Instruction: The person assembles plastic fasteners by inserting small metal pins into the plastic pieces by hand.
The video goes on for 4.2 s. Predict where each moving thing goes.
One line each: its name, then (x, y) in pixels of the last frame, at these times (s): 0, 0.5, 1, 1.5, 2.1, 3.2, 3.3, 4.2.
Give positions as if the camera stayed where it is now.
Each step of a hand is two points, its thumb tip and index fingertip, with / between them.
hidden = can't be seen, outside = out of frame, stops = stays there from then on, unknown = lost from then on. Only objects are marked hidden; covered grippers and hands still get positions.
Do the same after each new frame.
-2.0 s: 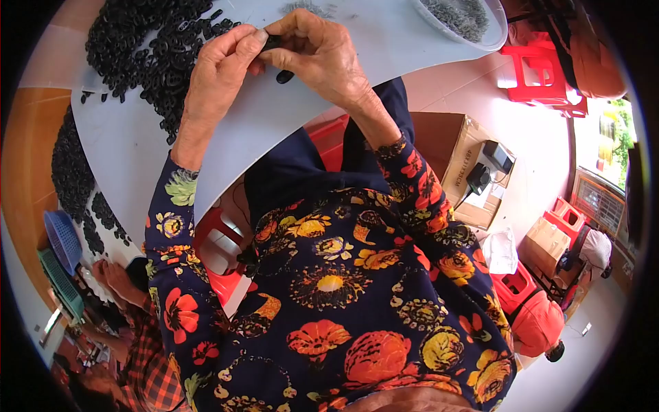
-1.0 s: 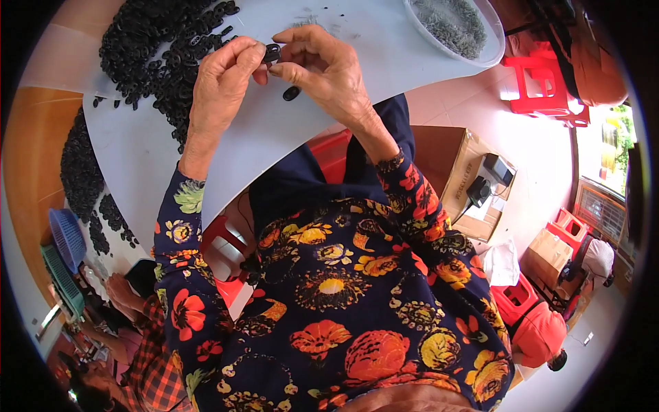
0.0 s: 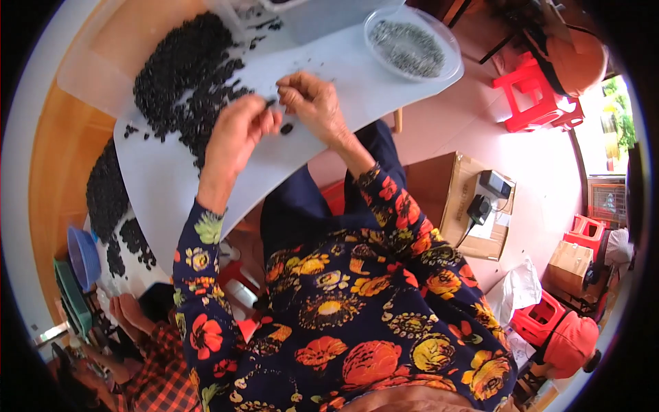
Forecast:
left hand: (259, 97)/(267, 113) outside (507, 386)/(515, 368) outside/(446, 408) outside/(384, 403) (273, 134)/(281, 130) (269, 134)/(277, 129) (282, 150)/(285, 163)
right hand: (283, 90)/(281, 87) (283, 95)/(280, 92) (287, 88)/(284, 88) (286, 92)/(283, 92) (292, 99)/(286, 95) (284, 124)/(278, 114) (282, 123)/(275, 112) (267, 101)/(264, 96)

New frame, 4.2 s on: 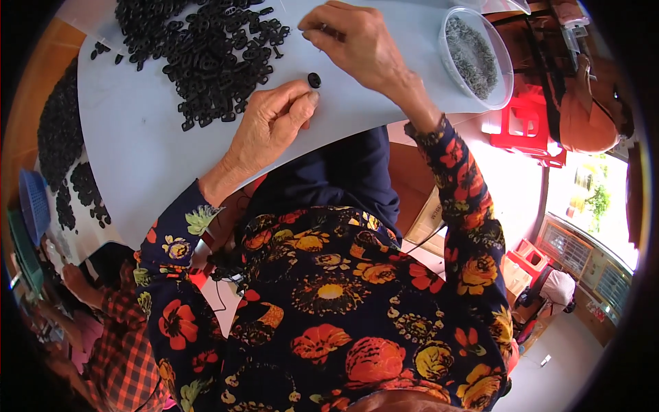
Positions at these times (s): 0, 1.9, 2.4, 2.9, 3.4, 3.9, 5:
small black plastic insert: hidden (303, 85) (300, 79) (303, 79) (305, 78) (307, 75) (303, 67)
left hand: (316, 97)/(309, 113) (298, 85)/(301, 96) (297, 81)/(302, 94) (296, 77)/(300, 91) (298, 76)/(298, 89) (304, 80)/(302, 89) (297, 71)/(306, 76)
right hand: (312, 34)/(310, 28) (354, 12)/(359, 16) (344, 14)/(346, 14) (317, 68)/(311, 65) (314, 68)/(310, 57) (313, 64)/(311, 64) (308, 57)/(306, 63)

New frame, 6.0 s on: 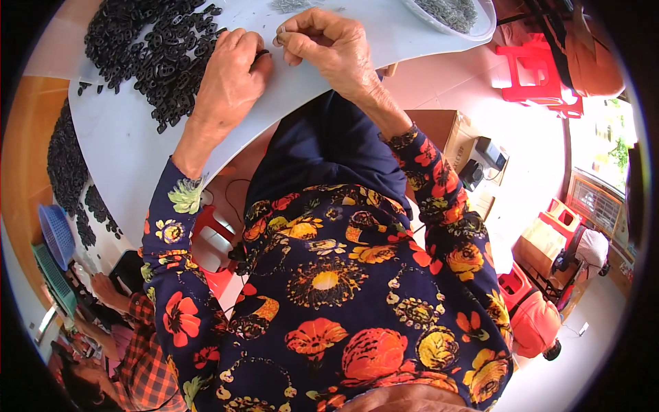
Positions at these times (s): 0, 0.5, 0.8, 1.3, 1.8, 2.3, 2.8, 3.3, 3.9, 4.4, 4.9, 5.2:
black oval plastic fastener shell: (262, 55) (251, 39) (252, 38) (255, 37) (250, 41) (252, 43) (253, 45) (255, 45) (257, 50) (257, 51) (262, 52) (257, 43)
small black plastic insert: (278, 40) (266, 47) (265, 50) (264, 45) hidden hidden hidden hidden hidden hidden hidden hidden
left hand: (263, 58)/(258, 51) (241, 34)/(255, 32) (243, 34)/(255, 29) (243, 29)/(256, 38) (244, 34)/(251, 51) (248, 39)/(251, 53) (247, 38)/(252, 49) (249, 38)/(252, 46) (251, 42)/(254, 50) (252, 43)/(252, 54) (253, 43)/(255, 55) (250, 38)/(254, 48)
right hand: (285, 38)/(281, 32) (277, 43)/(267, 31) (276, 46)/(268, 28) (272, 43)/(269, 26) (264, 47)/(261, 29) (266, 49)/(261, 31) (266, 52)/(261, 34) (262, 56)/(261, 34) (258, 69)/(265, 43) (259, 64)/(268, 41) (262, 63)/(272, 45) (260, 53)/(264, 41)

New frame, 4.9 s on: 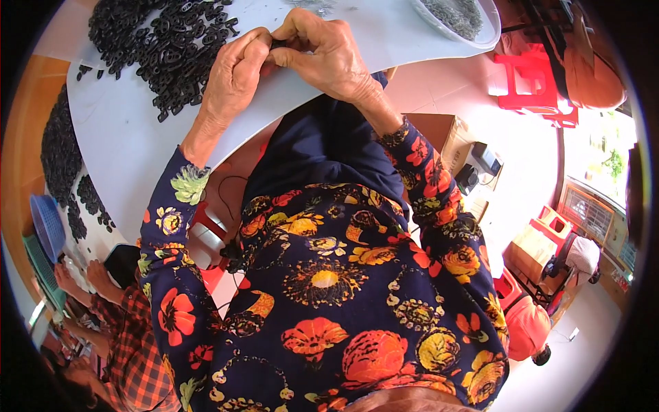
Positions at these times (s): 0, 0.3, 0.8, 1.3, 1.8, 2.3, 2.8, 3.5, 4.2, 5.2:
black oval plastic fastener shell: (278, 43) (274, 34) (278, 27) hidden hidden hidden hidden hidden hidden hidden
small black plastic insert: hidden hidden hidden hidden hidden (269, 31) (275, 34) (281, 36) (283, 36) (273, 37)
left hand: (265, 34)/(265, 48) (262, 30)/(264, 41) (275, 45)/(273, 54) (290, 50)/(290, 57) (294, 45)/(294, 53) (265, 28)/(276, 29) (270, 36)/(277, 31) (274, 36)/(282, 37) (275, 38)/(279, 40) (261, 32)/(273, 37)
right hand: (272, 56)/(284, 38) (272, 46)/(276, 33) (291, 18)/(286, 16) outside outside (282, 26)/(280, 25) (287, 33)/(286, 32) outside outside (288, 36)/(286, 31)

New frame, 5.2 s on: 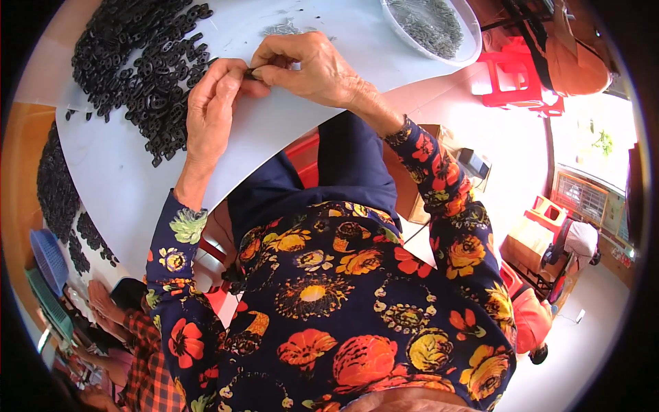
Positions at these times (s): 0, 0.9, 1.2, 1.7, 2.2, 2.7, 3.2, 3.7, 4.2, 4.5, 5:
left hand: (238, 71)/(250, 73) (248, 81)/(256, 73) (251, 80)/(256, 81) (248, 79)/(256, 81) (242, 74)/(253, 75) (245, 73)/(256, 76) (247, 78)/(254, 81) (247, 78)/(256, 80) (249, 77)/(259, 76) (245, 74)/(257, 72) (241, 74)/(251, 68)
right hand: (264, 72)/(262, 67) (263, 70)/(255, 63) (261, 59)/(254, 55) (276, 6)/(279, 8) (279, 61)/(276, 54) (273, 61)/(265, 47) (271, 64)/(264, 48) (267, 69)/(260, 52) (266, 68)/(258, 56) (262, 66)/(259, 61) (258, 56)/(259, 53)

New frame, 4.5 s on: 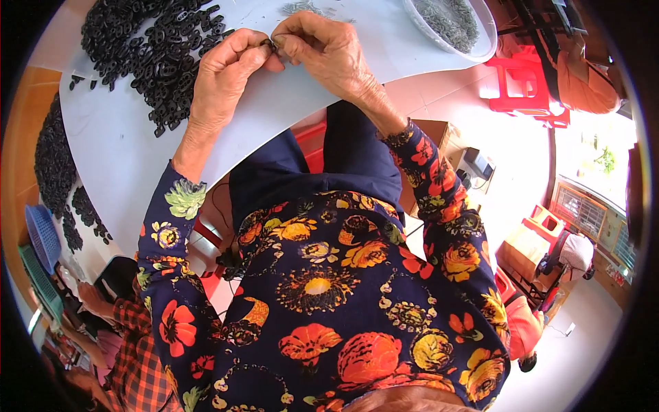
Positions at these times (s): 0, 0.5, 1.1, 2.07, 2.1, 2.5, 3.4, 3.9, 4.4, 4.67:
small black plastic insert: (269, 44) (262, 42) (261, 42) (291, 31) (292, 32) (290, 38) (277, 37) (275, 43) (283, 35) hidden
black oval plastic fastener shell: hidden hidden hidden hidden hidden hidden (248, 26) (270, 29) (285, 24) (283, 25)
left hand: (263, 48)/(275, 48) (258, 48)/(270, 43) (256, 47)/(270, 43) (275, 53)/(276, 63) (275, 58)/(275, 66) (190, 38)/(191, 32) (237, 24)/(249, 29) (264, 23)/(265, 39) (272, 11)/(267, 39) (274, 22)/(272, 45)
right hand: (281, 41)/(278, 36) (278, 30)/(279, 28) (270, 33)/(274, 35) (291, 31)/(288, 30) (293, 32)/(288, 31) (289, 37)/(283, 35) (284, 38)/(279, 34) (281, 40)/(283, 26) (288, 33)/(289, 15) (288, 32)/(286, 17)

